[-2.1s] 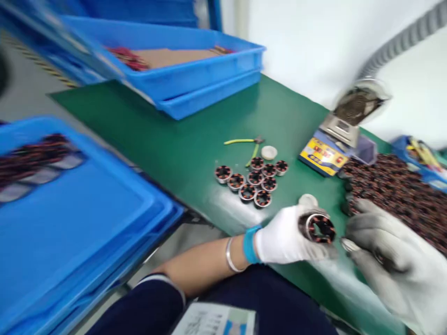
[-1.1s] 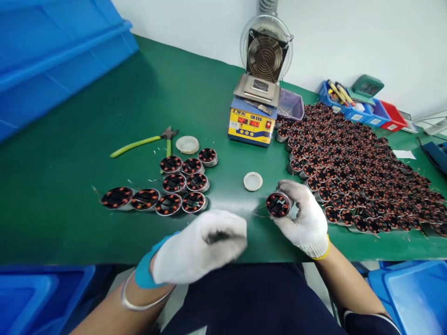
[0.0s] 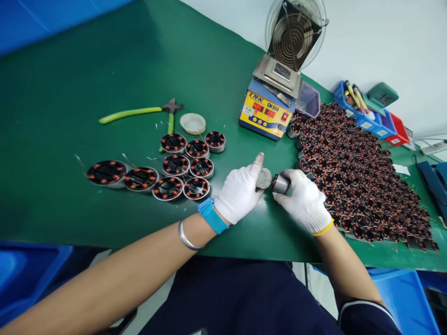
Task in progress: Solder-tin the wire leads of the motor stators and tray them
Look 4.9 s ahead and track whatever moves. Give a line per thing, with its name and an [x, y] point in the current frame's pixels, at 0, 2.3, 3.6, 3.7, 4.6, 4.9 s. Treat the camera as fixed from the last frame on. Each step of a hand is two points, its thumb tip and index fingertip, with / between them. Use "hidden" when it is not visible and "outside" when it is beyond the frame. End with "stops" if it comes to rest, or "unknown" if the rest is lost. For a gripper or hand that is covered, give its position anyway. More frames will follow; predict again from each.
copper-wound motor stator: [281, 184] [309, 73] [278, 213] [273, 205] [278, 236] [272, 234]
left hand: [260, 184]/[261, 153] [267, 181]/[253, 142] [288, 214]/[284, 213] [283, 213]/[274, 199] [273, 196]/[276, 216] [260, 183]/[262, 211]
right hand: [278, 192]/[281, 176] [303, 72]/[309, 71] [285, 227]/[290, 204] [299, 231]/[300, 229] [291, 231]/[289, 237] [294, 232]/[287, 237]

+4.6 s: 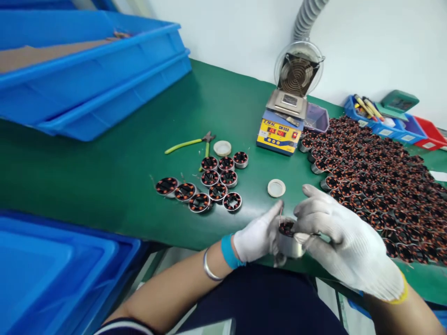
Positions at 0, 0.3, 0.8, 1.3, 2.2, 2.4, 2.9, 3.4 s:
copper-wound motor stator: [290, 236] [284, 234] [274, 217] [297, 228] [299, 219] [304, 217] [308, 219] [303, 205]
left hand: [284, 202]/[289, 221] [273, 191]/[276, 215] [279, 212]/[286, 215] [300, 220]/[291, 221] [292, 218]/[291, 221] [290, 217]/[288, 221] [274, 197]/[269, 210] [273, 188]/[267, 181]
right hand: [301, 231]/[299, 236] [302, 231]/[295, 234] [358, 214]/[353, 208] [294, 236]/[291, 205] [302, 224]/[299, 204] [304, 223]/[306, 201] [306, 223]/[309, 203] [299, 210]/[302, 189]

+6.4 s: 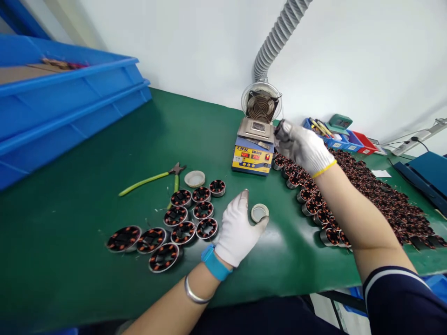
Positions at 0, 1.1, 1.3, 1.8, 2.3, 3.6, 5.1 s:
bunch of motor stators: [177, 223] [183, 229] [185, 226] [182, 224] [181, 225] [185, 210] outside
left hand: [262, 214]/[248, 189] [183, 267]/[170, 217] [194, 265]/[171, 210] [193, 258]/[176, 213] [190, 261]/[173, 217] [190, 238]/[177, 211] outside
right hand: [280, 123]/[280, 130] [201, 264]/[191, 201] [202, 258]/[188, 196] [206, 250]/[172, 199] [198, 256]/[186, 216] [197, 234]/[190, 209] outside

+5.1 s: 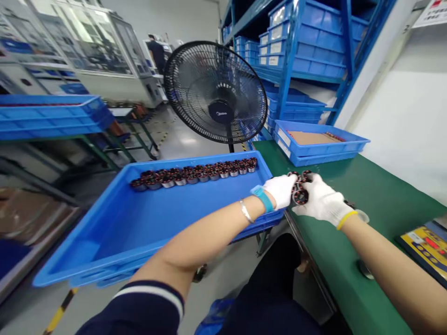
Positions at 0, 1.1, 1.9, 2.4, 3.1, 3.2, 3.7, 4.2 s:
bunch of motor stators: [300, 187] [238, 181] [238, 182] [237, 185] [215, 186] [216, 185] [214, 185] [207, 183]
left hand: [296, 195]/[295, 186] [227, 193]/[219, 188] [232, 188]/[229, 186] [215, 193]/[211, 191] unknown
right hand: [295, 210]/[300, 188] [249, 198]/[256, 186] [249, 193]/[255, 185] [245, 200]/[246, 183] [223, 201]/[226, 187] [223, 200]/[227, 187] [220, 203]/[222, 196] [212, 204]/[216, 194]

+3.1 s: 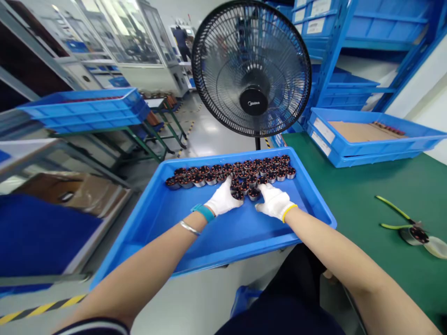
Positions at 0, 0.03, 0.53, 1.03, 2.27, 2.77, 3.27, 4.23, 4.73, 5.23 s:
bunch of motor stators: [246, 189] [247, 188] [244, 187] [237, 186] hidden hidden hidden hidden hidden hidden
copper-wound motor stator: hidden hidden hidden hidden hidden outside [294, 217] hidden hidden hidden
copper-wound motor stator: [413, 235] [413, 235] [413, 235] [413, 235] [413, 235] [328, 224] [248, 213] [176, 187] hidden hidden
right hand: [255, 207]/[257, 190] [255, 206]/[257, 190] [252, 209]/[253, 201] [243, 209]/[246, 197] [405, 298]/[430, 277] [438, 323]/[433, 310] [290, 218]/[294, 201] [267, 241]/[265, 218] outside outside

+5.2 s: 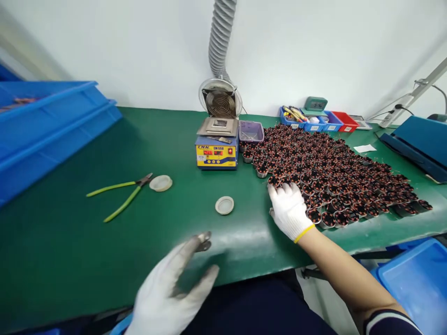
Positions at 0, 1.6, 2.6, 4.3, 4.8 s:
copper-wound motor stator: hidden [194, 212] [231, 203] [244, 199] [229, 129]
left hand: [215, 261]/[208, 236] [212, 210]/[214, 203] [194, 207]/[192, 216] [226, 212]/[223, 187] [226, 204]/[218, 183]
right hand: [274, 204]/[271, 186] [188, 211]/[194, 208] [238, 211]/[226, 192] [243, 202]/[241, 195] [234, 144]/[231, 131]

